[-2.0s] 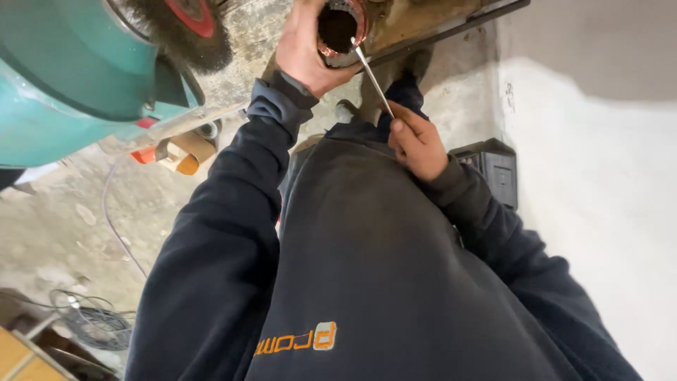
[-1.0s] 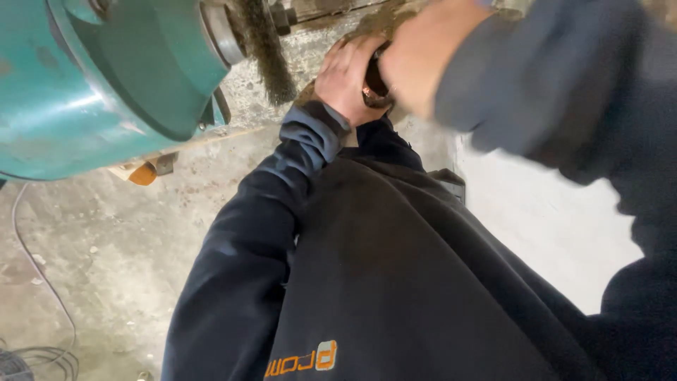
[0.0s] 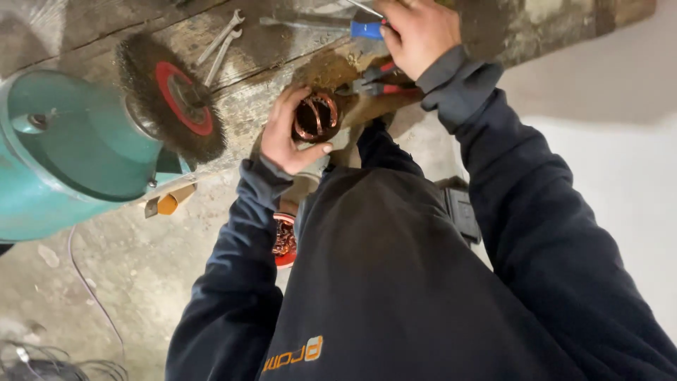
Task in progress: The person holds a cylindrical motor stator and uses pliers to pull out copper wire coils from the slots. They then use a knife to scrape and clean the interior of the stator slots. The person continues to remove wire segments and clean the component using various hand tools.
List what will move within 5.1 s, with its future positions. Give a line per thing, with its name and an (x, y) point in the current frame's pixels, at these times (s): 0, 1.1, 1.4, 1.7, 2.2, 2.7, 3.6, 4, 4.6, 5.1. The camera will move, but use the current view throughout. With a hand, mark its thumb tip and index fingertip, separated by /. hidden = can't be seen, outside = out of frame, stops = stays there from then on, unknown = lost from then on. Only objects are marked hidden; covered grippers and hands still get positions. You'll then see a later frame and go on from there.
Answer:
small cylindrical motor stator: (315, 116) (301, 124) (280, 113) (281, 107) (280, 108) (282, 108) (281, 106) (278, 106) (286, 97) (268, 136)
red-handled screwdriver: (372, 12) outside stops
red and black pliers: (383, 83) (431, 73) (363, 122) (338, 122) (338, 118) (338, 116) (344, 135) (318, 146) (295, 133) (369, 86)
left hand: (331, 145)/(304, 89) (326, 148)/(311, 114) (299, 147)/(268, 85) (296, 136)/(261, 79) (298, 130)/(258, 85) (302, 132)/(261, 83) (300, 130)/(262, 76) (290, 131)/(258, 75) (282, 131)/(283, 84) (312, 140)/(236, 138)
right hand: (386, 29)/(381, 5) (433, 92)/(419, 67) (366, 157)/(368, 126) (342, 156)/(344, 121) (339, 147)/(341, 110) (338, 151)/(342, 110) (353, 165)/(328, 154) (322, 177)/(293, 170) (297, 173)/(281, 165) (370, 141)/(333, 113)

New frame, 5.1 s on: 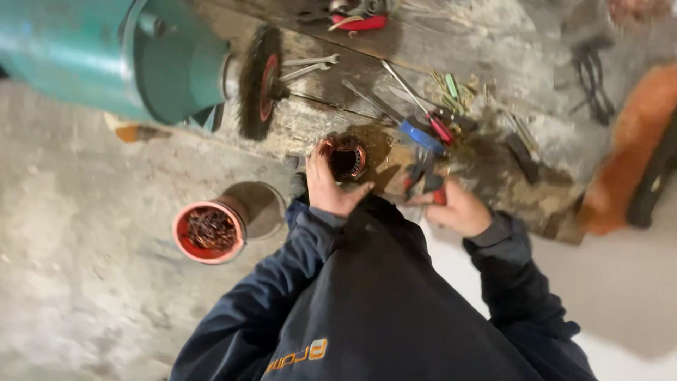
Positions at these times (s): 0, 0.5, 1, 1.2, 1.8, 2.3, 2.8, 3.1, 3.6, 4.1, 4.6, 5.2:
small cylindrical motor stator: (344, 160) (346, 164) (345, 159) (347, 155) (354, 144) (353, 143) (357, 143) (368, 146) (375, 144) (376, 136) (370, 136) (368, 131)
red and black pliers: (425, 176) (409, 147) (402, 166) (397, 176) (391, 178) (397, 174) (394, 174) (393, 180) (382, 185) (384, 180) (390, 168) (407, 180)
looped bundle of copper wire: (341, 142) (341, 142) (364, 145) (362, 138) (388, 130) (384, 126) (387, 124) (394, 131) (394, 129) (398, 120) (395, 120) (398, 114)
left hand: (369, 184)/(325, 145) (353, 187)/(341, 145) (341, 184)/(358, 138) (340, 180)/(356, 136) (342, 172)/(356, 113) (345, 171)/(352, 110) (359, 179)/(361, 109) (374, 169)/(371, 114) (374, 168)/(383, 113) (376, 163)/(386, 101) (373, 161)/(383, 103) (368, 158)/(373, 87)
right hand: (424, 212)/(407, 177) (430, 155)/(408, 123) (419, 178)/(412, 147) (409, 192)/(413, 168) (390, 206)/(381, 188) (399, 195)/(395, 184) (402, 199)/(398, 181) (404, 210)/(388, 194) (386, 208)/(369, 190) (379, 207)/(372, 180) (391, 187)/(407, 161) (402, 216)/(392, 190)

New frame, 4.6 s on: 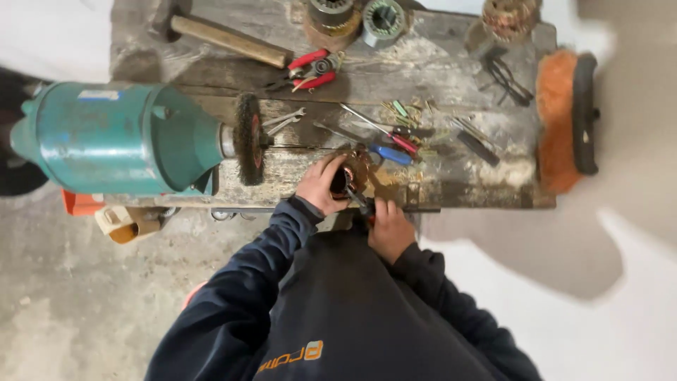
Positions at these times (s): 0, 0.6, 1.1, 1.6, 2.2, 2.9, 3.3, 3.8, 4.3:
red and black pliers: (365, 207) (379, 207) (386, 218) (411, 176) (421, 183) stops
looped bundle of copper wire: (358, 167) (357, 158) (353, 177) (343, 167) (352, 200) (346, 237) (356, 243) (356, 229) (367, 227)
left hand: (349, 203)/(344, 154) (344, 201)/(333, 145) (342, 191)/(352, 175) (341, 180)/(350, 175) (354, 202)/(363, 212) (346, 246)/(353, 250) (345, 247)/(353, 253) (349, 235)/(349, 226) (347, 242)/(354, 226)
right hand: (370, 223)/(377, 198) (384, 239)/(369, 220) (402, 245)/(365, 219) (418, 193)/(420, 164) (358, 215)/(343, 182) (350, 242)/(329, 223) (363, 263)/(347, 230) (357, 230)/(364, 225) (364, 217)/(372, 234)

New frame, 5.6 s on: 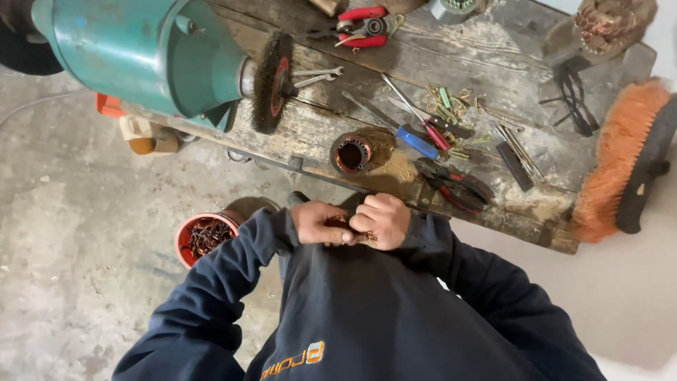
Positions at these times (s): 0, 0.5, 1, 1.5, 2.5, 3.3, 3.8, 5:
small cylindrical motor stator: (350, 153) (350, 153) (350, 153) (350, 153) (347, 164) (313, 181) (309, 182) (303, 178)
red-handled screwdriver: (419, 115) (419, 115) (419, 115) (419, 115) (419, 115) (396, 146) (372, 215) (347, 229)
red and black pliers: (449, 182) (449, 182) (449, 182) (449, 182) (431, 182) (407, 202) stops
looped bundle of copper wire: (350, 228) (344, 214) (273, 248) hidden hidden hidden hidden hidden
left hand: (347, 233)/(350, 227) (327, 229)/(328, 222) (280, 249)/(279, 248) (312, 221)/(305, 216) (334, 196)/(334, 143) (331, 205)/(303, 155) (321, 205)/(310, 155) (306, 205)/(313, 156)
right hand: (347, 240)/(358, 225) (349, 211)/(357, 224) (361, 220)/(366, 225) (362, 232)/(365, 228) (415, 181)/(418, 175) (412, 159)/(417, 151) (388, 227)/(390, 206) (357, 252)/(358, 235)

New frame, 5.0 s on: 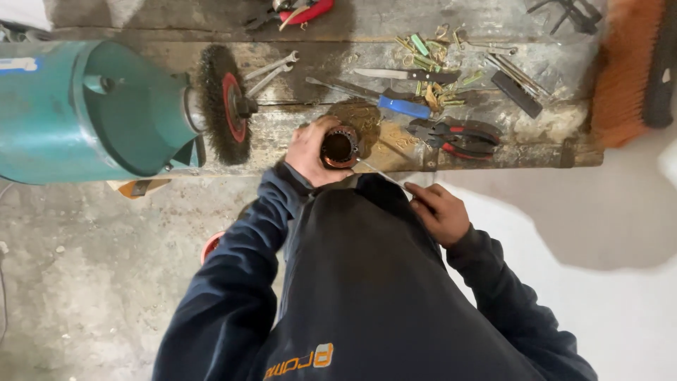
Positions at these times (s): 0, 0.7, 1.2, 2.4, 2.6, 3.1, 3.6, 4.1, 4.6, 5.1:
small cylindrical motor stator: (338, 147) (337, 157) (334, 157) (331, 165) (333, 164) (338, 147) (334, 156) (339, 158) (325, 145) (329, 148)
red-handled screwdriver: (401, 185) (376, 201) (372, 208) (346, 194) (346, 188) (442, 136) (398, 76) stops
small coil of copper wire: hidden hidden hidden hidden hidden (339, 167) (339, 167) (342, 163) (334, 152) (324, 141)
left hand: (346, 173)/(336, 119) (341, 184)/(344, 134) (338, 183)/(339, 130) (333, 187)/(336, 135) (333, 186)/(335, 132) (355, 174)/(335, 125) (352, 175)/(322, 131) (360, 172)/(313, 123) (347, 174)/(316, 126) (347, 171)/(314, 123)
right hand: (415, 204)/(410, 185) (382, 218)/(380, 199) (371, 221)/(369, 202) (342, 188)/(338, 180) (342, 191)/(347, 171) (441, 155)/(450, 143) (368, 170)/(355, 150) (336, 163)/(333, 154) (319, 173)/(338, 158) (311, 171)/(336, 165)

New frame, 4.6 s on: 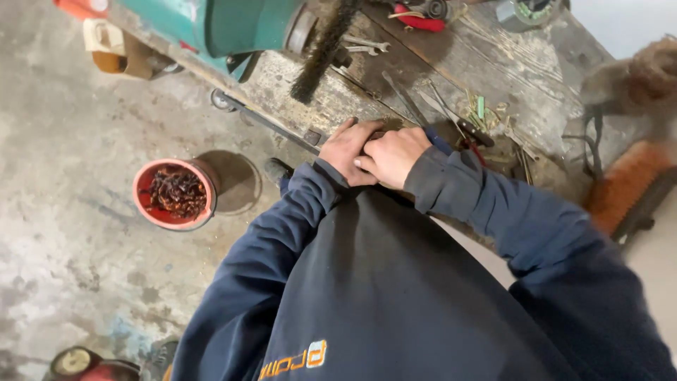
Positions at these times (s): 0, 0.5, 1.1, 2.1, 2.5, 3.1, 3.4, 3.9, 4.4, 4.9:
small coil of copper wire: (376, 152) (377, 139) (392, 171) (377, 167) (386, 199) (395, 211) (385, 192) (390, 184) (384, 192) (375, 201)
left hand: (376, 176)/(380, 123) (376, 174)/(378, 120) (360, 177)/(365, 138) (385, 159)/(387, 165) (386, 164)/(389, 179) (399, 243)/(402, 215) (393, 220)/(389, 206) (381, 201)/(379, 192) (386, 208)/(372, 211) (381, 208)/(371, 198)
right hand: (359, 162)/(379, 159) (362, 156)/(383, 164) (404, 172)/(407, 179) (392, 178)/(382, 172) (402, 222)/(413, 143) (393, 225)/(383, 179) (391, 203)/(384, 166) (382, 185)/(399, 177) (403, 202)/(406, 149) (387, 203)/(403, 200)

